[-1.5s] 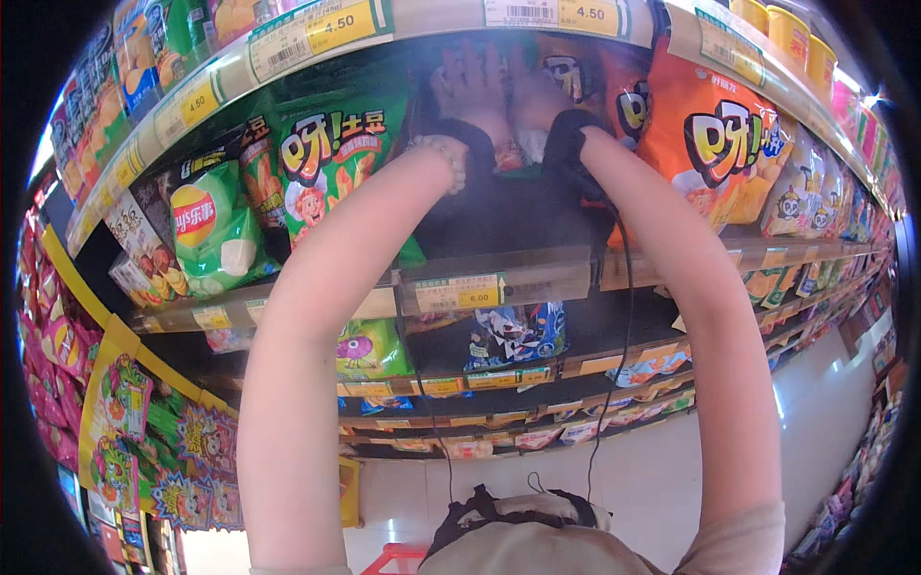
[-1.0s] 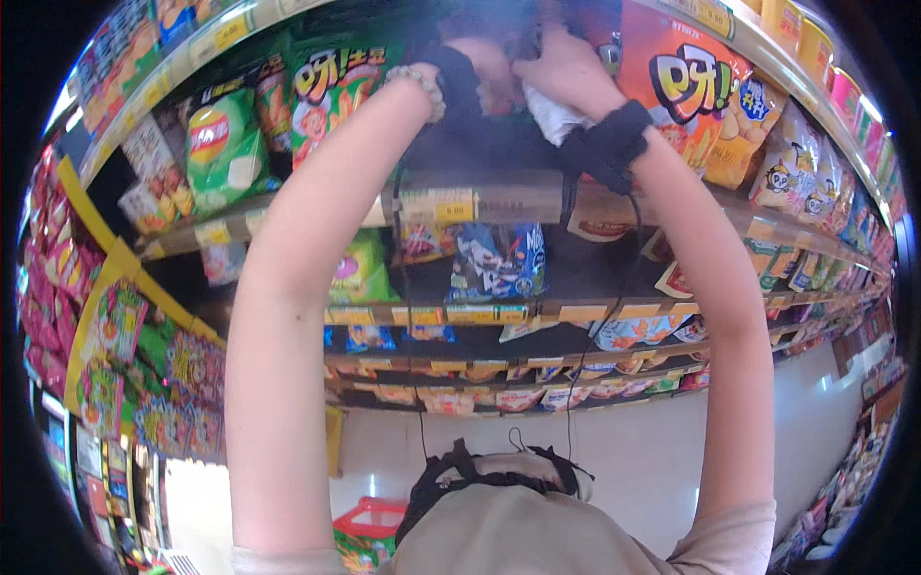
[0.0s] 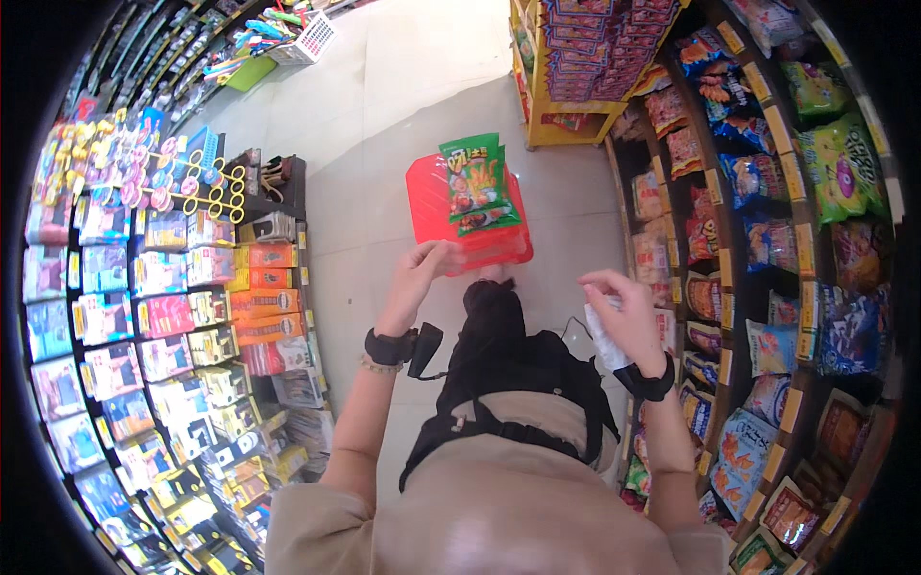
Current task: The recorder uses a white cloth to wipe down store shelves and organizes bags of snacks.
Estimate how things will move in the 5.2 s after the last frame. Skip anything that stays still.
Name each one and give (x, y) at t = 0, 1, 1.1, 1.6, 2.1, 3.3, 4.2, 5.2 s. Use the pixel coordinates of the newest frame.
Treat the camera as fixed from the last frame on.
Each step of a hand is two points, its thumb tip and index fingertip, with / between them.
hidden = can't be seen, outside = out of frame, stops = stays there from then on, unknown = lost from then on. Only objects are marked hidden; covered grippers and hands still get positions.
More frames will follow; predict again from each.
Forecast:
white cloth: (604, 339) (524, 232) (523, 234) (505, 247) (512, 262) (659, 400) (781, 529) hidden
green potato sticks bag: (473, 175) (476, 189) (474, 190) (454, 198) (425, 197) (432, 186) stops
green potato sticks bag: (489, 220) (478, 225) (476, 225) (488, 205) (487, 213) (662, 323) (834, 480) hidden
left hand: (444, 243)/(458, 249) (464, 200)/(470, 201) (464, 202)/(469, 203) (442, 211)/(441, 203) (409, 201)/(400, 191) (616, 324)/(636, 283) (769, 437)/(823, 386) unknown
right hand: (588, 288)/(587, 282) (502, 200)/(513, 203) (502, 201)/(512, 205) (493, 214)/(506, 221) (499, 228)/(510, 232) (681, 352)/(691, 342) (811, 514)/(814, 510) unknown

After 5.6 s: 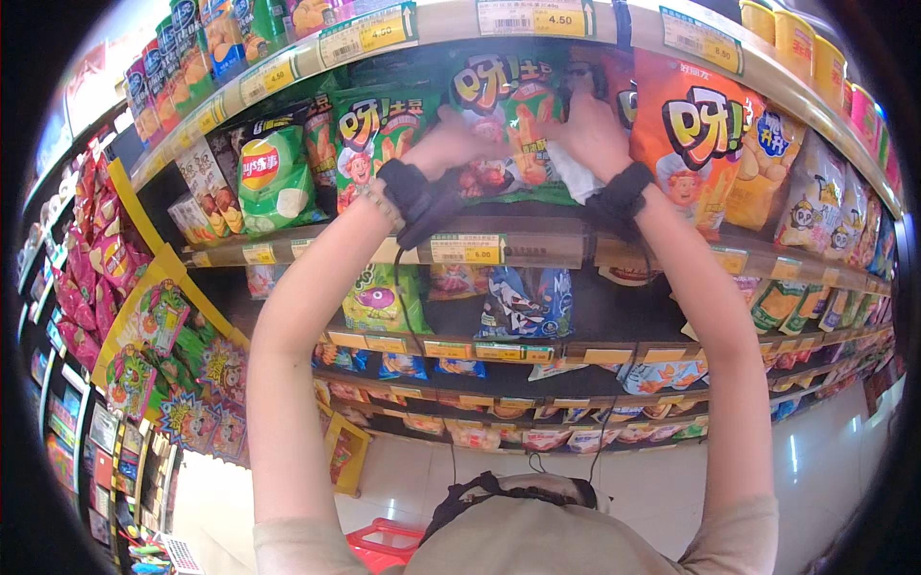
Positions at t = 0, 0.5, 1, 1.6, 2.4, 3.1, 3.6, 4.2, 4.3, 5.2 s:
white cloth: (574, 172) (567, 179) (569, 185) (612, 458) outside outside outside outside outside outside
green potato sticks bag: (504, 122) (513, 114) (510, 109) (548, 188) hidden hidden hidden hidden hidden hidden
left hand: (507, 146)/(467, 113) (500, 176)/(451, 103) (505, 162)/(447, 102) (610, 508)/(538, 355) outside outside outside outside outside outside
right hand: (540, 125)/(568, 104) (541, 158)/(558, 138) (544, 154)/(561, 140) (561, 402)/(571, 389) outside outside outside outside outside outside

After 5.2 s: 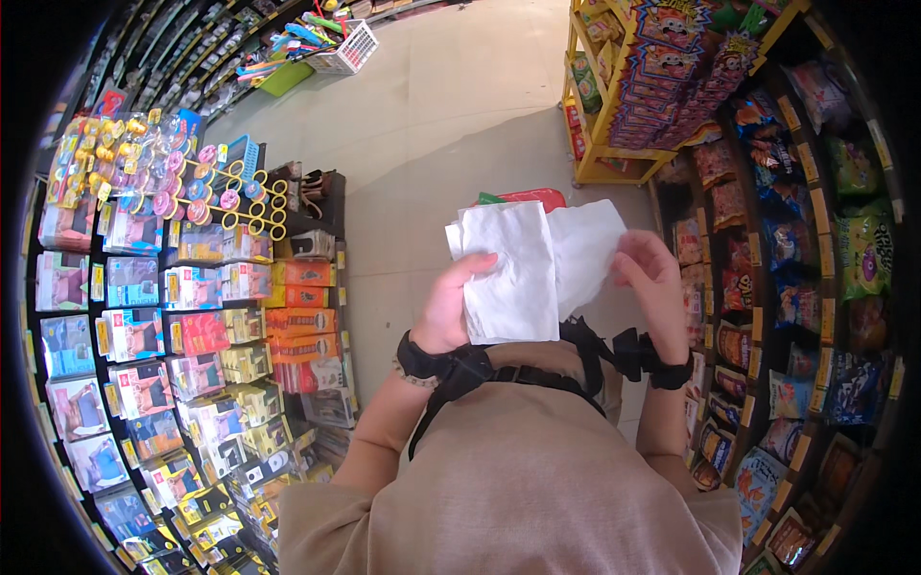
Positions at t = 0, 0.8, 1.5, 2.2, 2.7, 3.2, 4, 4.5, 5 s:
white cloth: (525, 270) (547, 276) (551, 281) (536, 261) (538, 260) (550, 262) (581, 293) (603, 278) (588, 288)
left hand: (485, 256)/(516, 240) (542, 291)/(523, 227) (533, 297)/(531, 263) (535, 322)/(529, 283) (544, 305)/(534, 274) (549, 315)/(532, 289) (502, 271)/(544, 255) (498, 244)/(545, 241) (540, 282)/(550, 257)
right hand: (622, 252)/(622, 240) (579, 296)/(580, 271) (584, 278)/(595, 259) (539, 319)/(553, 286) (543, 308)/(548, 295) (545, 299)/(554, 282) (658, 269)/(628, 246) (717, 273)/(698, 246) (668, 254)/(636, 235)

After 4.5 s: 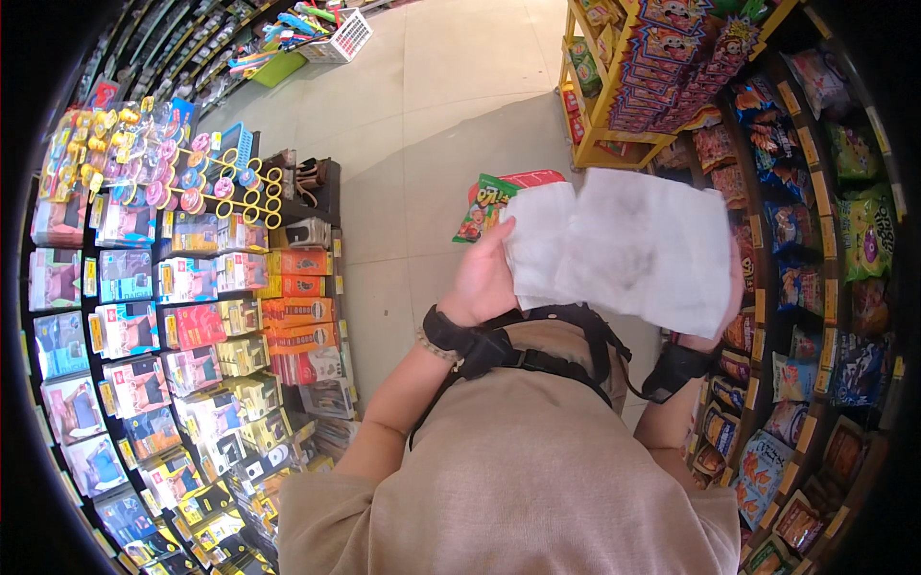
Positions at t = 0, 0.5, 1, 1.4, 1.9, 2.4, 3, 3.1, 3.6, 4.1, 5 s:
white cloth: (616, 252) (602, 260) (605, 263) (574, 253) (535, 239) (535, 278) (511, 271) (497, 267) (572, 311) (678, 449) (829, 469)
green potato sticks bag: (485, 207) (485, 207) (485, 207) (485, 207) (485, 207) (485, 207) (502, 222) (489, 220) (544, 235) (742, 376) hidden
left hand: (508, 216)/(555, 215) (554, 254)/(562, 230) (545, 229)/(562, 214) (560, 243)/(563, 221) (508, 212)/(538, 199) (521, 263)/(520, 246) (485, 221)/(476, 228) (476, 227)/(472, 234) (522, 264)/(527, 248) (699, 378)/(726, 347) (863, 419)/(888, 384)
right hand: (729, 247)/(710, 219) (681, 227)/(648, 207) (673, 229)/(642, 212) (615, 240)/(603, 216) (534, 269)/(534, 233) (547, 268)/(539, 256) (516, 241)/(517, 246) (502, 237)/(504, 243) (567, 279)/(572, 272) (687, 429)/(714, 416) (849, 453)/(845, 455)

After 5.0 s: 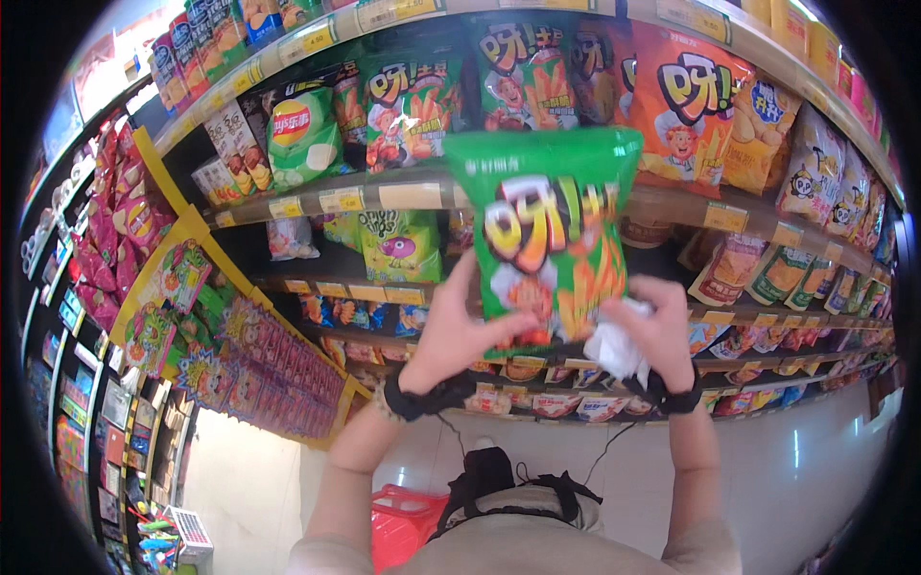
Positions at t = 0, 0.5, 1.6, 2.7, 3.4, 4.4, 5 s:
white cloth: (619, 345) (595, 160) (491, 197) (444, 148) (392, 185) (402, 179) (402, 191)
green potato sticks bag: (547, 237) (533, 77) (534, 93) stops
green Lay's chip bag: (301, 132) (301, 132) (301, 132) (301, 132) (301, 132) (349, 116) (351, 115)
left hand: (536, 320)/(505, 250) (517, 103)/(498, 71) (387, 143)/(356, 73) (368, 166)/(358, 127) (290, 174)/(272, 153) (333, 162)/(323, 129) (338, 170)/(325, 136)
right hand: (602, 306)/(611, 303) (575, 109)/(602, 123) (464, 152)/(489, 130) (429, 115)/(440, 96) (350, 161)/(374, 143) (368, 143)/(413, 144) (380, 150)/(416, 148)

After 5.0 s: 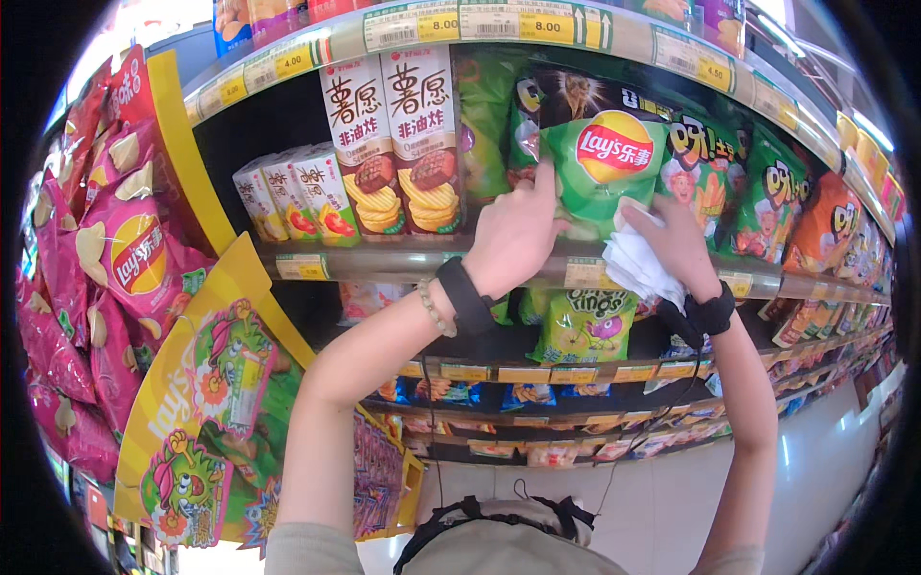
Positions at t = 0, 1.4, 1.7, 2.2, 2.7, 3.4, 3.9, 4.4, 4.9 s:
white cloth: (640, 266) (736, 394) (797, 470) (819, 536) (836, 482) (846, 483) hidden hidden hidden
green Lay's chip bag: (604, 155) (752, 276) (832, 367) hidden (865, 418) (866, 437) hidden hidden hidden
left hand: (559, 224)/(543, 170) (645, 322)/(651, 265) (760, 408)/(776, 361) (824, 475)/(834, 455) (837, 433)/(842, 418) (859, 440)/(857, 428) unknown
right hand: (626, 212)/(646, 216) (746, 345)/(751, 331) (812, 435)/(816, 429) (833, 513)/(829, 521) (841, 464)/(844, 461) (848, 474)/(848, 476) unknown

